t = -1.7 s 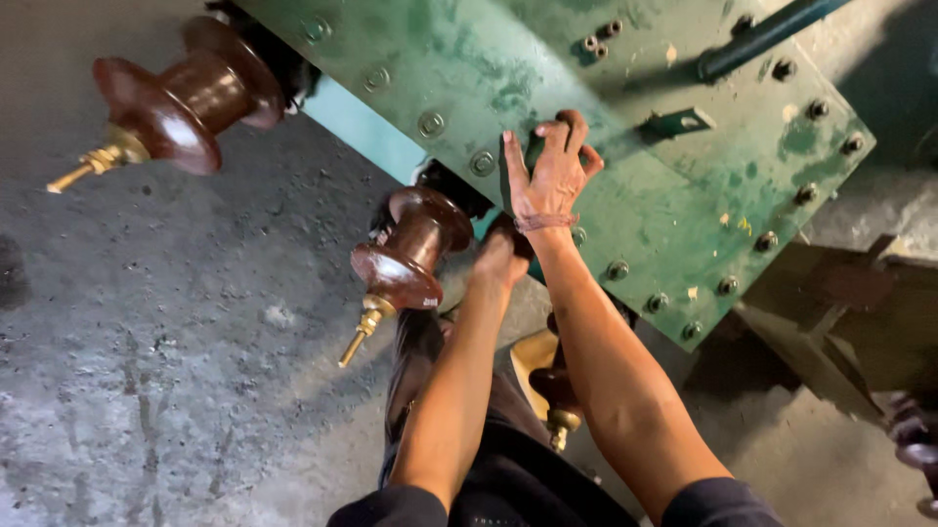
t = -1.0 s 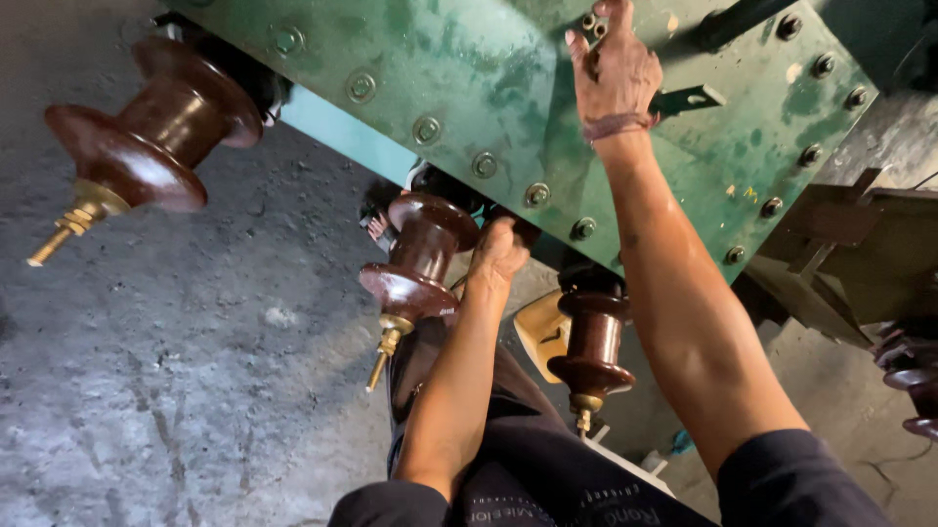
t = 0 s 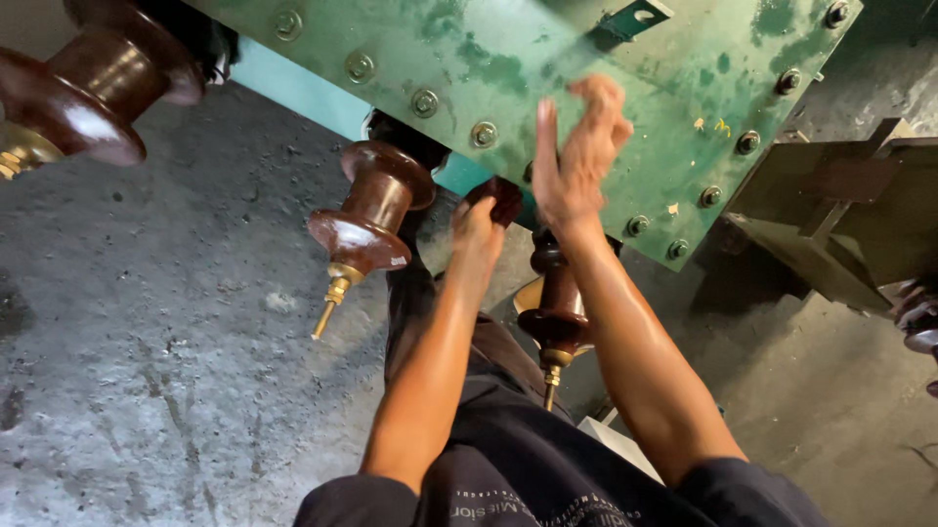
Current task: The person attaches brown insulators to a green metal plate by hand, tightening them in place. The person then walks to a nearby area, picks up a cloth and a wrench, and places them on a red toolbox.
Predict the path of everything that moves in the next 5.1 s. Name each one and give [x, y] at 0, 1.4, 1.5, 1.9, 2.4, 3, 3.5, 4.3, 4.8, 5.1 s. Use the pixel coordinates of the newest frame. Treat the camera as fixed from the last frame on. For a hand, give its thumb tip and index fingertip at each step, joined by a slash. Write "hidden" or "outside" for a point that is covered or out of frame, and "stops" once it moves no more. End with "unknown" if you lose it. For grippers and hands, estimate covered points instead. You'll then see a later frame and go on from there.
left hand: [490, 199]/[489, 186] [522, 187]/[535, 173] [552, 205]/[564, 197] [525, 182]/[535, 171] [496, 196]/[509, 197] [504, 224]/[517, 236] [552, 206]/[558, 197] [559, 205]/[564, 191] [554, 204]/[562, 196] [558, 201]/[571, 194]
right hand: [545, 111]/[572, 90] [523, 80]/[554, 74] [522, 85]/[552, 77] [519, 86]/[549, 80] [528, 25]/[562, 19] [519, 236]/[524, 217] [609, 123]/[656, 112] [597, 124]/[638, 115] stops

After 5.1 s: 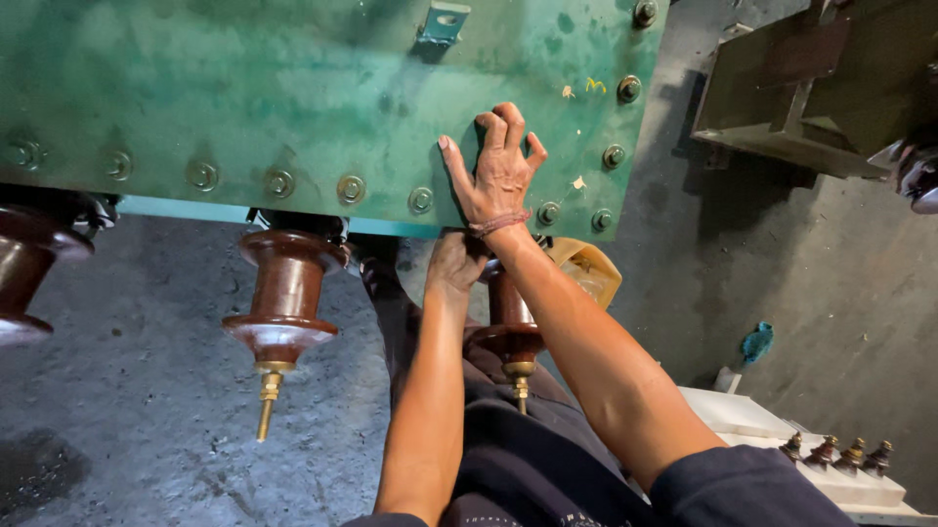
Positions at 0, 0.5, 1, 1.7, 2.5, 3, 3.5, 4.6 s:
left hand: [473, 206]/[484, 193] [474, 207]/[481, 200] [475, 210]/[483, 203] [469, 208]/[477, 206] [471, 203]/[487, 194] [528, 250]/[543, 235] [519, 230]/[532, 228] [513, 220]/[522, 212]
right hand: [445, 139]/[482, 113] [444, 141]/[481, 116] [443, 130]/[480, 105] [444, 133]/[480, 108] [442, 131]/[477, 107] [346, 37]/[365, 9] [359, 97]/[372, 82] [545, 222]/[550, 206]

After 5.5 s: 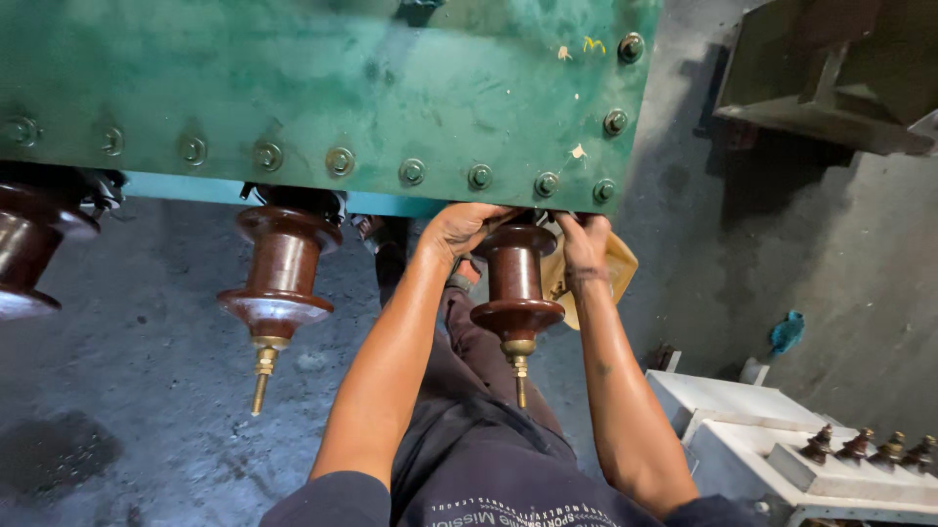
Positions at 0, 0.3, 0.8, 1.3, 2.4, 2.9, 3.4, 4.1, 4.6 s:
left hand: [512, 204]/[524, 198] [517, 204]/[532, 199] [523, 198]/[535, 192] [517, 199]/[531, 186] [514, 208]/[524, 193] [507, 198]/[521, 179] [506, 197]/[517, 177] [493, 194]/[508, 182] [497, 195]/[509, 178]
right hand: [560, 210]/[566, 201] [553, 210]/[576, 205] [529, 187]/[556, 187] [537, 186]/[562, 188] [535, 184]/[548, 189] [506, 160]/[509, 160] [499, 162]/[517, 175] [519, 163]/[527, 157] [514, 160]/[529, 162]

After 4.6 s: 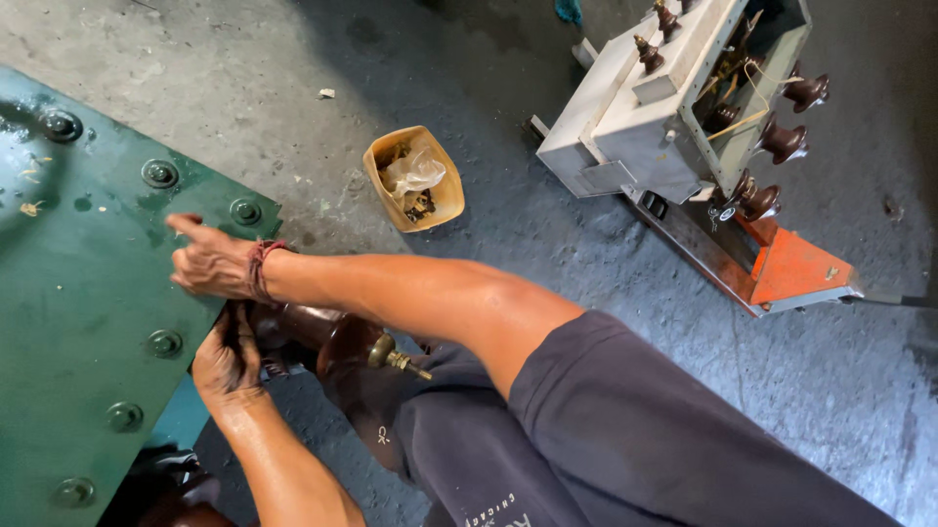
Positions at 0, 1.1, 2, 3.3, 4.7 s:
left hand: [221, 306]/[209, 284] [226, 301]/[210, 278] [229, 298]/[222, 278] [227, 288]/[222, 271] [366, 489]/[354, 491]
right hand: [187, 274]/[199, 257] [194, 274]/[211, 268] [220, 260]/[230, 259] [206, 283]/[211, 259] outside

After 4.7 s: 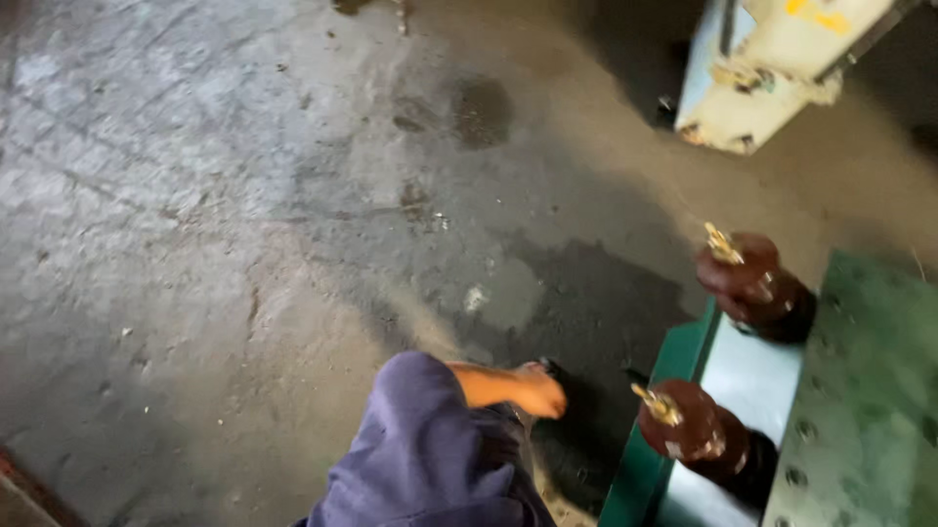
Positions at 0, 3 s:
left hand: [552, 419]/[558, 411] [215, 155]/[233, 168]

